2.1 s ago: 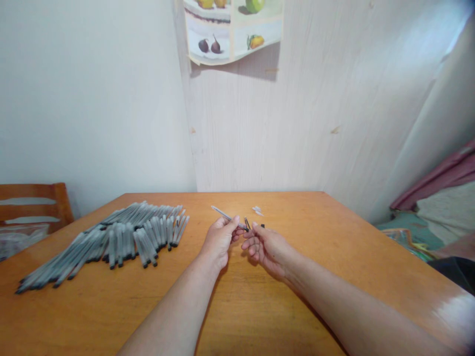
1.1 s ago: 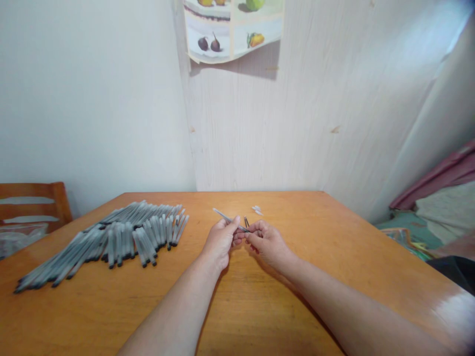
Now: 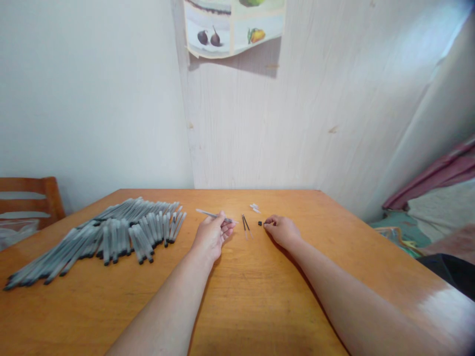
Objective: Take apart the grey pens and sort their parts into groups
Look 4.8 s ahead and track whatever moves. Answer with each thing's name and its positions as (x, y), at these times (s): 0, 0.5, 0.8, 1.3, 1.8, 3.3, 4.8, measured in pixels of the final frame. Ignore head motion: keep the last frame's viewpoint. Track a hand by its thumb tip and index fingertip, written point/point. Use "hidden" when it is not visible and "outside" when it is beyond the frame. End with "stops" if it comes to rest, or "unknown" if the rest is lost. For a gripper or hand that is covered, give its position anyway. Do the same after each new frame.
translucent grey pen barrel: (214, 216) (214, 216) (217, 216) (222, 216) (188, 211) (212, 212) (213, 226)
black ink refill: hidden hidden hidden (230, 221) (241, 216) (243, 225) (242, 225)
left hand: (225, 214)/(225, 217) (226, 214)/(226, 217) (228, 214)/(228, 218) (233, 215)/(233, 219) (202, 205)/(203, 210) (220, 215)/(219, 223) (217, 229)/(212, 232)
right hand: (267, 226)/(266, 226) (266, 227)/(265, 228) (266, 221)/(264, 224) (248, 230)/(249, 234) (260, 224)/(261, 230) (252, 235)/(256, 239) (251, 236)/(254, 241)

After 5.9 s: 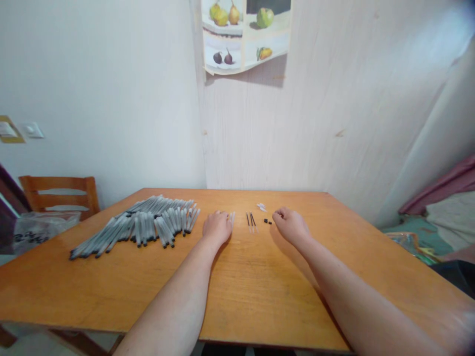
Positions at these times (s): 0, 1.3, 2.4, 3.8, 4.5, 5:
left hand: (229, 221)/(228, 220) (262, 236)/(260, 234) (232, 223)/(218, 222) (227, 229)/(225, 224) (225, 228)/(222, 224) (222, 220)/(215, 219)

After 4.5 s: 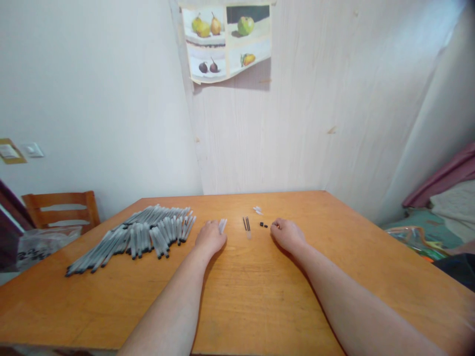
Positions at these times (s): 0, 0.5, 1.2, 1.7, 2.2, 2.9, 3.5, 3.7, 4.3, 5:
translucent grey pen barrel: hidden hidden hidden hidden hidden (230, 214) (256, 229) stops
clear pen cap: hidden hidden hidden hidden hidden (235, 198) (268, 213) (266, 218) stops
small black pen end plug: hidden hidden hidden hidden hidden (222, 234) (241, 246) hidden hidden hidden
left hand: (221, 234)/(219, 231) (217, 227)/(212, 226) (186, 228)/(182, 228) (183, 230)/(180, 229) (183, 229)/(181, 229) (230, 218)/(231, 221) (255, 230)/(254, 236) (260, 232)/(257, 238) (262, 230)/(261, 237) (262, 229)/(260, 235)
right hand: (275, 228)/(274, 232) (273, 227)/(273, 231) (274, 229)/(272, 232) (273, 229)/(273, 235) (274, 229)/(273, 235) (265, 224)/(266, 232) (272, 208)/(267, 217) (267, 212)/(264, 220) (268, 209)/(265, 218) (267, 207)/(265, 217)

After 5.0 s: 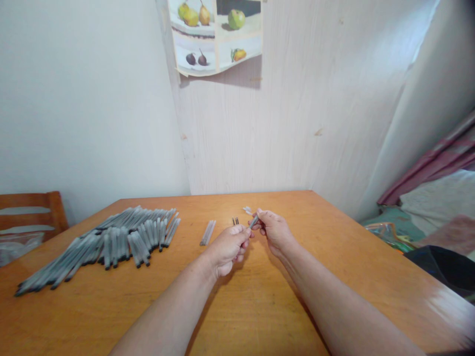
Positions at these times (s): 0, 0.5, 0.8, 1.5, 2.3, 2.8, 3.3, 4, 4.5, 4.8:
translucent grey pen barrel: (246, 232) (246, 232) (246, 233) (216, 220) (208, 217) (208, 218) (213, 220) (226, 222) stops
clear pen cap: (256, 219) (253, 221) (252, 221) (273, 214) (255, 213) stops
small black pen end plug: hidden hidden hidden hidden hidden hidden (216, 237) (232, 241) (236, 235) (236, 235)
left hand: (252, 231)/(250, 238) (251, 232)/(251, 238) (251, 230)/(250, 237) (219, 216)/(220, 219) (212, 212)/(212, 216) (211, 213)/(213, 216) (214, 218)/(218, 215) (226, 217)/(228, 215) stops
right hand: (257, 208)/(256, 218) (255, 209)/(256, 218) (255, 209)/(253, 217) (275, 213)/(275, 215) (262, 214)/(262, 218) (262, 212)/(262, 218) unknown

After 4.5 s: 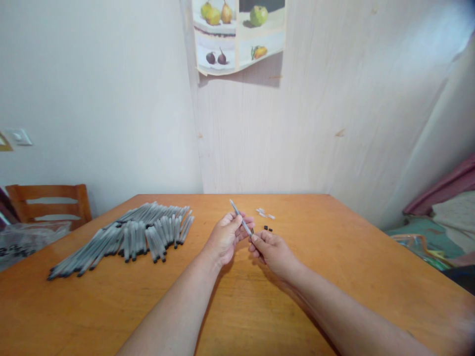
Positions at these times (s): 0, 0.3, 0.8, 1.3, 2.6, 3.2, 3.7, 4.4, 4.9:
translucent grey pen barrel: (242, 220) (241, 220) (242, 220) (238, 220) (238, 221) (238, 222) (237, 222) (224, 219) (225, 220)
small black pen end plug: (252, 237) (252, 237) (253, 237) (253, 236) (252, 237) (252, 236) (252, 237) (280, 222) (276, 230)
left hand: (242, 217)/(243, 217) (243, 216)/(242, 219) (248, 220)/(248, 219) (247, 219)/(244, 222) (247, 219)/(243, 224) (246, 219)/(243, 224) (244, 218)/(241, 225) (229, 214)/(229, 220) (231, 214)/(230, 221)
right hand: (249, 235)/(252, 245) (251, 236)/(253, 245) (251, 236)/(254, 243) (253, 231)/(251, 243) (253, 232)/(254, 243) (252, 235)/(251, 245) (251, 241)/(255, 243) (281, 226)/(280, 230) (278, 232)/(278, 235)

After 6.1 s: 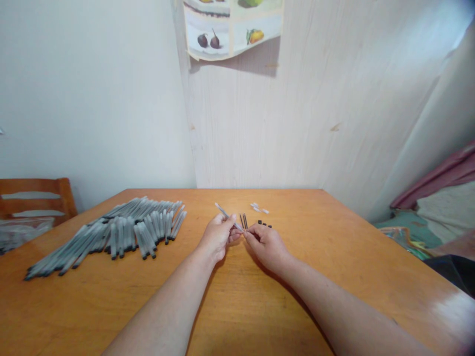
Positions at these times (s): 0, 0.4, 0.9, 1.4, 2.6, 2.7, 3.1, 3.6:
translucent grey pen barrel: (229, 218) (200, 205) (195, 206) (199, 212) (207, 224) stops
black ink refill: (235, 223) (231, 223) (246, 218) (250, 223) stops
left hand: (236, 215)/(233, 221) (210, 202)/(208, 209) (204, 203)/(201, 211) (206, 212)/(205, 220) (209, 225)/(206, 233) stops
right hand: (246, 234)/(247, 241) (251, 236)/(251, 242) (257, 230)/(259, 237) (256, 231)/(259, 237) (256, 233)/(254, 238) stops

